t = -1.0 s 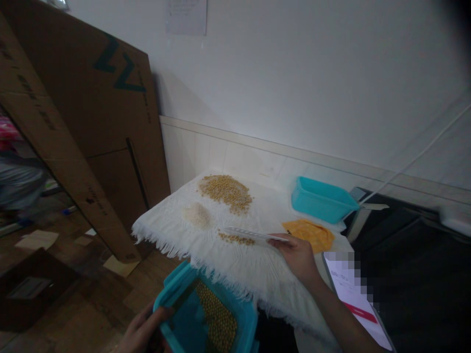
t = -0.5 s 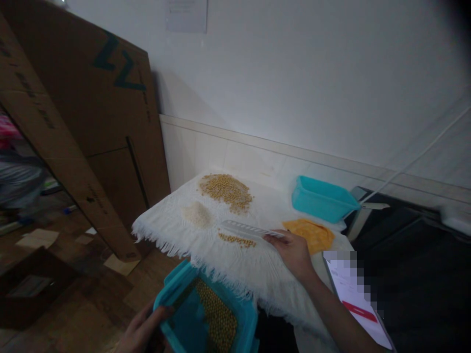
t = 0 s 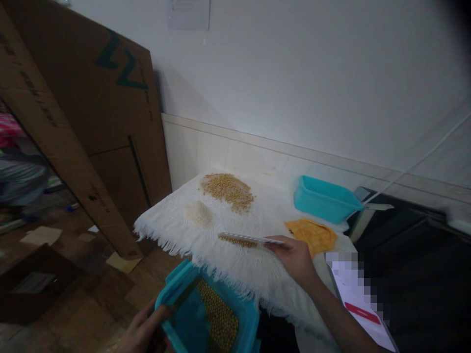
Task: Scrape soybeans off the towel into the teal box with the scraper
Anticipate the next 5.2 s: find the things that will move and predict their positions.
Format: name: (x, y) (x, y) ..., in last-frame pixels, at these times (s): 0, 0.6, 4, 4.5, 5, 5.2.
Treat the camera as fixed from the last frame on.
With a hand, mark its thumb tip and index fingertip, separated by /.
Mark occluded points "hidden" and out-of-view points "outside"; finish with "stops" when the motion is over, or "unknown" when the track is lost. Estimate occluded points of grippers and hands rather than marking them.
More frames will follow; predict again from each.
white slotted plastic scraper: (251, 238) (288, 258) hidden hidden (288, 275) (282, 270)
right hand: (265, 241)/(262, 241) (303, 264)/(295, 265) unknown

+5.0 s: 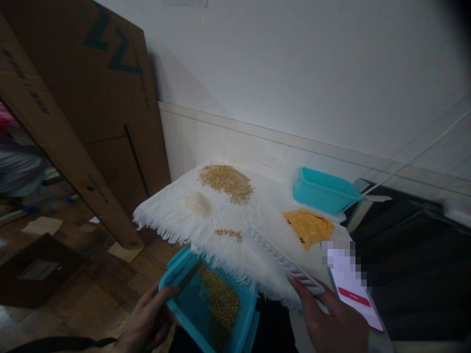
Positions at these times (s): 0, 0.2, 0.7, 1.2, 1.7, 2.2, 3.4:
white slotted plastic scraper: (284, 261) (278, 257) (273, 265) (282, 254) (279, 253) (281, 263) (274, 251)
right hand: (309, 290)/(286, 281) (295, 280)/(284, 274) (289, 281)/(276, 278) (297, 275)/(286, 271) (294, 271)/(284, 267) (304, 290)/(283, 280) (286, 267)/(281, 264)

